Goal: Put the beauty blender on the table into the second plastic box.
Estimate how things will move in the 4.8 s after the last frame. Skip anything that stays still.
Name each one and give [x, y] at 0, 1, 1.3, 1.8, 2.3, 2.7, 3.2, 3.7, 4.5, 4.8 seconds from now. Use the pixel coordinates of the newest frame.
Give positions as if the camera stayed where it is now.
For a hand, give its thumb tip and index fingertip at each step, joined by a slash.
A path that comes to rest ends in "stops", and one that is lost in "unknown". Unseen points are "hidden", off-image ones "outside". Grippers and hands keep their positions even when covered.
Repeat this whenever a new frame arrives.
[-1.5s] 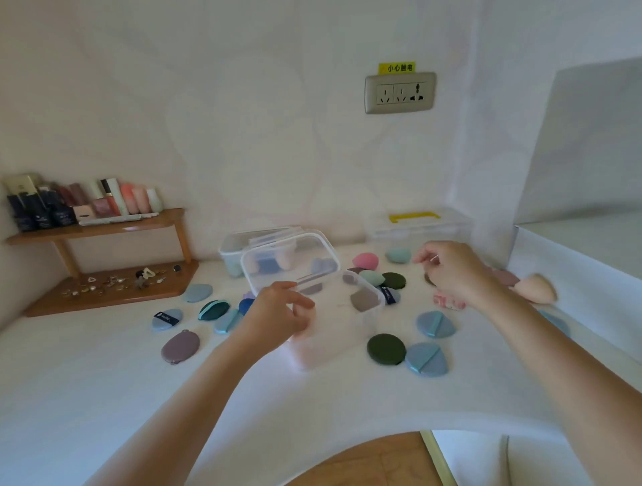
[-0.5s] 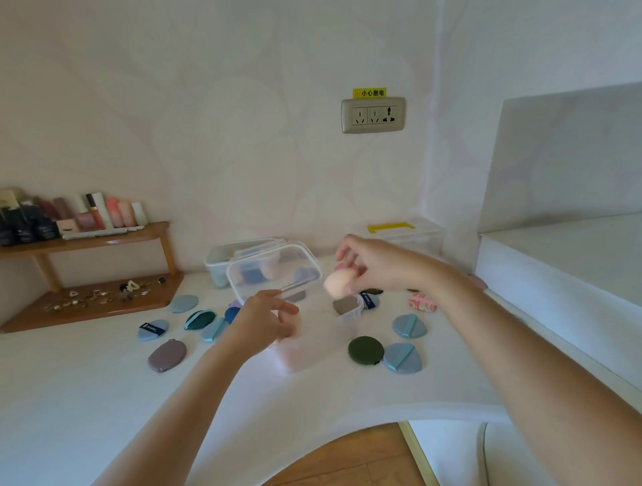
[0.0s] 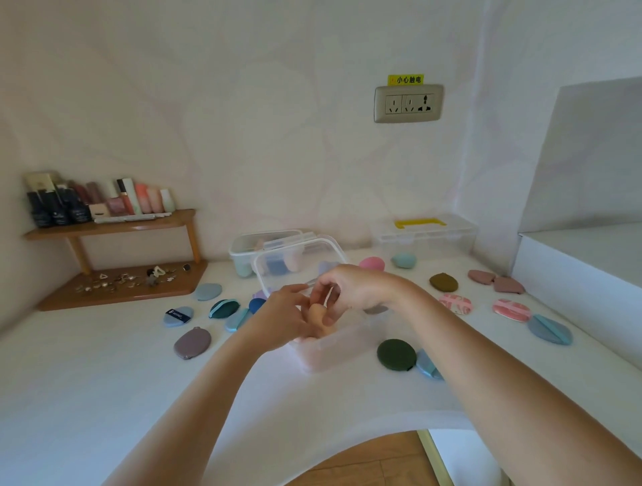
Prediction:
clear plastic box with hinged lid: [336, 329] [336, 329] [336, 329] [336, 329] [336, 329] [336, 329] [336, 331] [315, 328] [251, 356] [253, 351]
pink beauty blender: [372, 265] [372, 263] [358, 243] [330, 316] [331, 331] [329, 335] [255, 368] stops
left hand: [327, 327]/[321, 303] [325, 325]/[320, 296] [324, 326]/[313, 317] [328, 323]/[325, 313] [318, 307]/[316, 313] [319, 310]/[319, 306] [321, 316]/[335, 317] [317, 320]/[311, 326] [268, 338]/[268, 339] [266, 337]/[267, 337]
right hand: [325, 327]/[310, 308] [373, 265]/[372, 264] [359, 249]/[359, 229] [336, 327]/[322, 312] [334, 332]/[323, 327] [323, 331]/[325, 325] [337, 308]/[336, 315] [385, 341]/[386, 307] [327, 271]/[330, 254] [330, 274]/[328, 263]

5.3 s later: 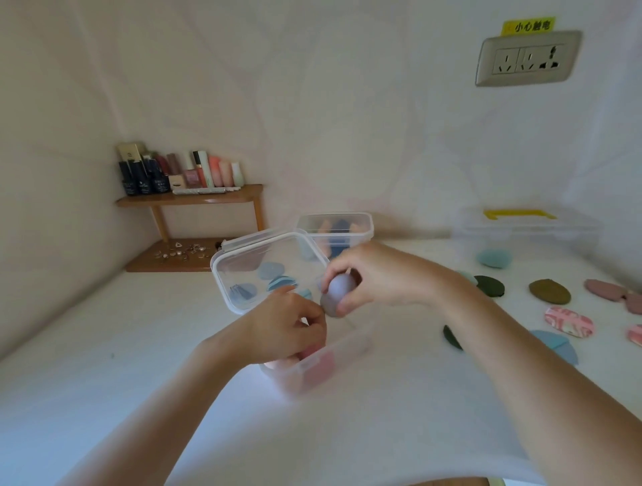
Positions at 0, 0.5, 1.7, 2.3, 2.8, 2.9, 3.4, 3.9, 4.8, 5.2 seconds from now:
clear plastic box with hinged lid: [319, 346] [319, 346] [319, 346] [391, 342] [369, 352] stops
lavender beauty blender: [338, 294] [331, 329] [414, 368] stops
mint green beauty blender: [467, 278] [467, 278] [459, 281] [431, 279] [397, 312] [403, 319] [389, 330] [376, 332] [384, 334] [379, 333]
left hand: [325, 325]/[322, 344] [321, 322]/[316, 349] [370, 348]/[382, 335] [415, 337]/[405, 342] [413, 344]/[394, 338] [417, 344]/[396, 341] [384, 358]/[385, 345] [372, 342]/[373, 329] [380, 343]/[381, 317] [386, 351]/[381, 322]
right hand: [336, 312]/[323, 294] [326, 338]/[318, 333] [456, 285]/[466, 285] [425, 291]/[418, 266] [400, 323]/[388, 310] [387, 309]/[383, 305] [397, 347]/[366, 325] [372, 338]/[365, 323] [392, 344]/[384, 315] [389, 345]/[380, 328]

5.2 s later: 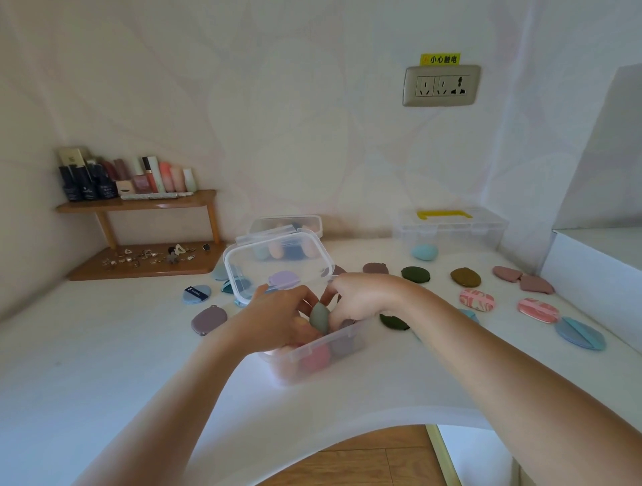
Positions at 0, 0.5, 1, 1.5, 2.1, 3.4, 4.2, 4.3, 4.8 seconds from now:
clear plastic box with hinged lid: [316, 339] [316, 339] [316, 339] [316, 339] [316, 339] [273, 353] [259, 340] [265, 332] [272, 326]
mint green beauty blender: [320, 318] [273, 308] stops
light teal beauty blender: [424, 252] [424, 252] [425, 253] [426, 253] [331, 282] hidden hidden hidden hidden
navy blue beauty blender: hidden hidden hidden hidden hidden [263, 296] [300, 254] [292, 258] [292, 289]
left hand: [327, 332]/[324, 310] [317, 323]/[335, 303] [313, 328]/[345, 319] [319, 328]/[345, 319] [321, 328]/[345, 318] [278, 344]/[302, 334] [264, 329]/[286, 316] [269, 322]/[292, 310] [278, 314]/[302, 301]
right hand: [330, 328]/[324, 315] [340, 328]/[304, 284] [384, 233]/[375, 226] [432, 262]/[433, 247] [329, 292]/[327, 277] [305, 242]/[297, 250] [300, 258]/[287, 244] [289, 265]/[283, 249] [296, 288]/[289, 290]

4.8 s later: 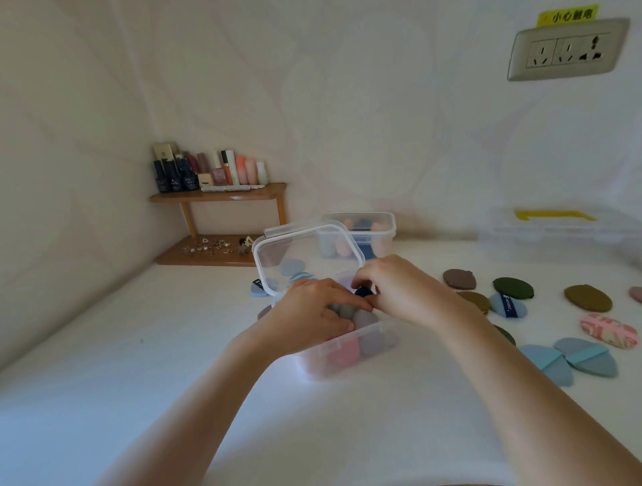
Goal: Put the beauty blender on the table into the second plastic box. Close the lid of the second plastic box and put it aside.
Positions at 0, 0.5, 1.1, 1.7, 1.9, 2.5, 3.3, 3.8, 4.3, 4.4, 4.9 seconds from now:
clear plastic box with hinged lid: [341, 333] [341, 333] [330, 323] [338, 324] [343, 326] [348, 326] [378, 279] [474, 193] [441, 232] [442, 235] [436, 237]
left hand: [348, 320]/[375, 308] [352, 317]/[368, 304] [278, 282]/[278, 263] [285, 342]/[316, 286] [304, 328]/[325, 287] [337, 362]/[338, 276] [365, 331]/[360, 239] [456, 224]/[466, 159] [428, 243]/[443, 202] [430, 247]/[446, 208] [525, 236]/[528, 199]
right hand: [367, 291]/[358, 293] [353, 287]/[362, 290] [383, 251]/[385, 274] [372, 252]/[351, 260] [363, 318]/[347, 272] [374, 348]/[342, 272] [450, 295]/[435, 234] [526, 300]/[527, 302] [523, 293]/[527, 288] [523, 293]/[527, 287] [550, 295]/[571, 276]

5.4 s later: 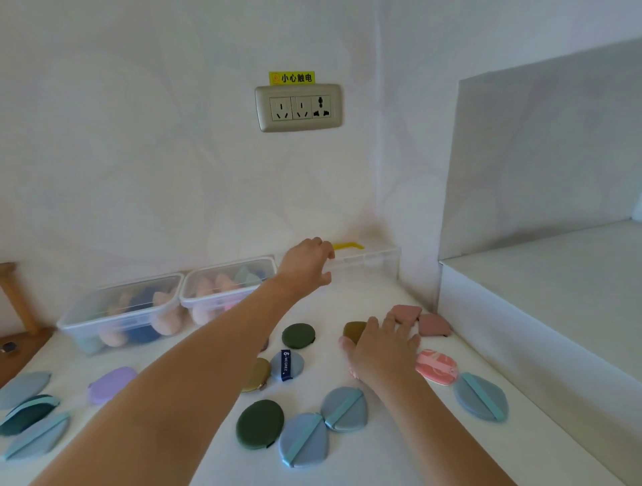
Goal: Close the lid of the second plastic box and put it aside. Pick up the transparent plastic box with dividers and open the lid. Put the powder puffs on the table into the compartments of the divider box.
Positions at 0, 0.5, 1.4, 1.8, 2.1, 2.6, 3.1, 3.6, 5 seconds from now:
clear divider box with yellow handle: [341, 266] [346, 235] outside outside outside outside outside outside outside
blue teardrop powder puff: [303, 440] [303, 440] [303, 440] [303, 440] [303, 440] [303, 440] [303, 440] hidden outside
left hand: [332, 268]/[332, 250] [330, 235]/[330, 215] outside outside outside outside outside outside outside
right hand: [345, 332]/[376, 311] [355, 315]/[382, 302] outside/[101, 434] outside outside outside/[163, 408] outside/[171, 438] [256, 448]/[268, 392] outside

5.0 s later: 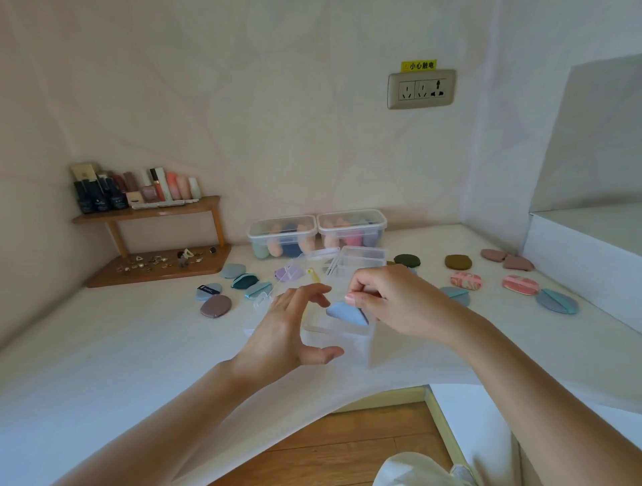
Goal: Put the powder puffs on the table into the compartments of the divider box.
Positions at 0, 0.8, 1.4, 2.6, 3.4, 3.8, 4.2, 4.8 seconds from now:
clear divider box with yellow handle: [343, 306] [351, 303] [351, 304] [345, 304] [342, 303] [346, 295] [347, 288] [351, 286]
blue teardrop powder puff: [347, 313] [341, 341] stops
blue teardrop powder puff: [454, 296] [448, 294] [449, 281] [342, 324] [342, 328] [353, 323] stops
blue teardrop powder puff: [258, 291] [258, 291] [258, 291] [258, 291] [258, 291] [259, 289] [260, 288] [285, 258]
left hand: [343, 350]/[330, 289] [354, 348]/[348, 334] [357, 358]/[352, 325] [337, 340]/[337, 325] [334, 339]/[331, 319] [270, 278]/[285, 274] [266, 291]/[259, 283] [271, 252]/[276, 248]
right hand: [343, 295]/[353, 305] [440, 292]/[450, 278] [467, 270]/[470, 279] [336, 320]/[349, 325] [316, 331]/[330, 328] [335, 331]/[340, 317] [338, 327]/[349, 314] [335, 333]/[359, 314]

